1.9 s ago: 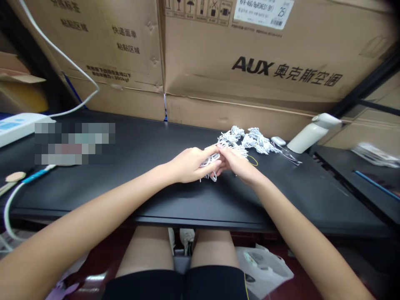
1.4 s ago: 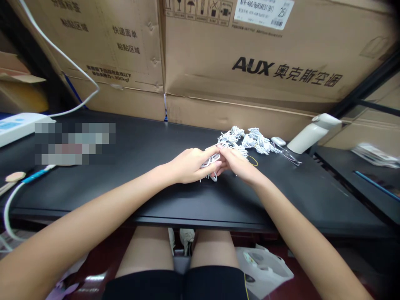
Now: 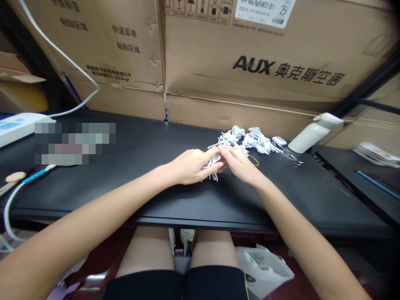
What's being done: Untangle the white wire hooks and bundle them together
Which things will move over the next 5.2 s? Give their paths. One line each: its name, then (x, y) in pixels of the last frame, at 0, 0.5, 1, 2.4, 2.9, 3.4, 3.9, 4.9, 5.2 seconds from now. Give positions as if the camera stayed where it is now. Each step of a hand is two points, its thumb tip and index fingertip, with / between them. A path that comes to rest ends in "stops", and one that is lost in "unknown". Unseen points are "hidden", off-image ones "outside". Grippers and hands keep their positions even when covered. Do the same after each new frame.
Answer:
bundle of white wire hooks: (212, 164) (212, 163) (212, 163) (213, 163) (212, 163) (212, 162) (212, 162) (205, 153) (195, 145)
left hand: (220, 166)/(221, 153) (220, 166)/(222, 155) (220, 166)/(220, 154) (220, 168)/(219, 155) (221, 168)/(220, 155) (221, 168)/(220, 155) (220, 168)/(219, 155) (216, 146)/(215, 149) (195, 121)/(201, 130)
right hand: (217, 146)/(212, 161) (217, 146)/(214, 164) (218, 147)/(215, 164) (218, 148)/(219, 168) (218, 149)/(219, 168) (218, 148)/(219, 168) (218, 149)/(219, 168) (228, 139)/(218, 146) (244, 130)/(224, 137)

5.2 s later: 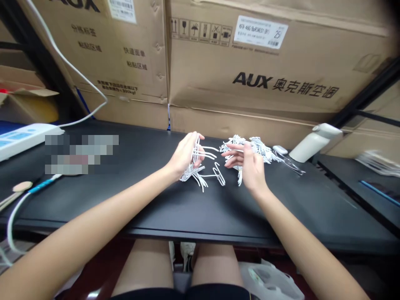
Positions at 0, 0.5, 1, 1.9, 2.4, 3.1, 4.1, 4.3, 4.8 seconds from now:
bundle of white wire hooks: (198, 156) (200, 157) (202, 157) (210, 169) (215, 165) (209, 165) (216, 171) (210, 161) (209, 150)
left hand: (199, 132)/(204, 141) (205, 137)/(205, 143) (208, 141)/(209, 142) (218, 163)/(221, 155) (223, 165)/(227, 150) (213, 160)/(220, 153) (225, 175)/(233, 161) (218, 156)/(220, 149) (216, 144)/(218, 140)
right hand: (246, 142)/(226, 147) (234, 147)/(228, 166) (229, 153)/(223, 167) (218, 170)/(233, 188) (221, 170)/(218, 170) (217, 168)/(218, 182) (218, 177)/(218, 189) (224, 174)/(219, 173) (224, 172)/(222, 168)

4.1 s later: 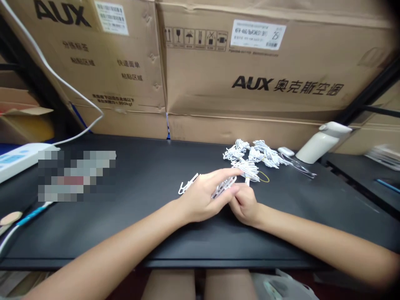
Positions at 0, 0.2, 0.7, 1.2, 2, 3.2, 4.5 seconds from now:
bundle of white wire hooks: (224, 186) (216, 175) (215, 163) (218, 181) (226, 186) (228, 192) (221, 185)
left hand: (235, 192)/(242, 174) (225, 170)/(227, 161) (222, 157)/(223, 151) (223, 185)/(232, 169) (228, 190)/(238, 174) (237, 185)/(241, 178) (232, 174)/(230, 171)
right hand: (226, 192)/(227, 205) (234, 188)/(228, 187) (231, 183)/(229, 179) (266, 148)/(266, 147) (246, 170)/(247, 171) (238, 183)/(236, 186) (237, 189)/(223, 176)

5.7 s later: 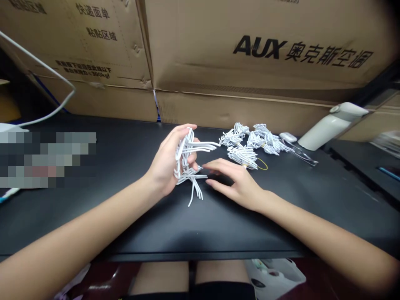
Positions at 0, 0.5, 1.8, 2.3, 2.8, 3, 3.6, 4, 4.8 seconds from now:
bundle of white wire hooks: (188, 152) (199, 160) (192, 153) (180, 155) (175, 148) (176, 148) (187, 155) (191, 160) (189, 160)
tangled clump of white wire hooks: (194, 182) (203, 182) (227, 190) (224, 194) stops
white wire hook: hidden hidden hidden (185, 175) (194, 178) (211, 159) (199, 157) hidden hidden
left hand: (193, 132)/(198, 129) (208, 143)/(213, 141) (198, 134)/(202, 131) (184, 138)/(186, 137) (178, 132)/(182, 131) (184, 131)/(187, 134) (193, 141)/(198, 142) (201, 147)/(205, 150) (200, 146)/(203, 147)
right hand: (211, 182)/(203, 174) (218, 170)/(217, 172) (230, 170)/(226, 178) (220, 169)/(213, 167) (205, 168)/(200, 170) (218, 154)/(215, 155) (206, 154)/(201, 156) (200, 156)/(191, 153) (198, 157)/(194, 150)

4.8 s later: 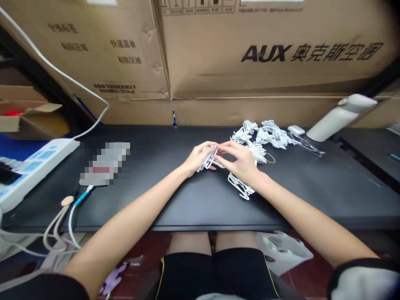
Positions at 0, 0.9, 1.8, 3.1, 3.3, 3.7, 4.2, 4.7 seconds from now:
bundle of white wire hooks: (209, 158) (200, 150) (190, 143) (188, 145) (188, 145) (192, 145) (195, 143) (193, 142)
tangled clump of white wire hooks: (241, 186) (241, 186) (203, 151) (198, 154) (197, 155) (199, 157) (202, 156) (205, 157)
left hand: (217, 147)/(219, 147) (203, 138)/(203, 136) (187, 133)/(189, 131) (184, 133)/(185, 132) (187, 133)/(187, 132) (194, 133)/(193, 131) (201, 137)/(200, 133) (199, 136)/(195, 132)
right hand: (217, 157)/(213, 151) (221, 184)/(213, 161) (198, 152)/(196, 145) (203, 151)/(201, 147) (202, 153)/(201, 149) (204, 152)/(200, 143) (207, 153)/(204, 150) (210, 151)/(206, 146)

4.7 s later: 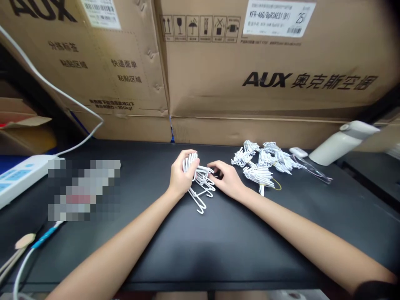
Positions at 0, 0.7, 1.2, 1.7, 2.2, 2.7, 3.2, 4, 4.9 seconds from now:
bundle of white wire hooks: (193, 166) (181, 161) (179, 160) (180, 159) (192, 164) (198, 169) (195, 172) (186, 165) (191, 168)
white wire hook: (198, 201) (193, 198) (213, 152) (206, 155) (202, 164) hidden hidden hidden hidden
left hand: (199, 160)/(195, 155) (183, 150)/(180, 149) (181, 149)/(177, 148) (185, 151)/(182, 148) (199, 159)/(197, 155) (201, 159)/(202, 157) (203, 162)/(205, 156) (188, 155)/(191, 149) (195, 159)/(195, 153)
right hand: (210, 175)/(206, 169) (196, 205)/(187, 199) (219, 163)/(210, 151) (210, 170)/(200, 159) (207, 179)/(194, 173) (204, 188)/(195, 189) (208, 187)/(188, 180) (219, 189)/(216, 192) (218, 182)/(213, 184)

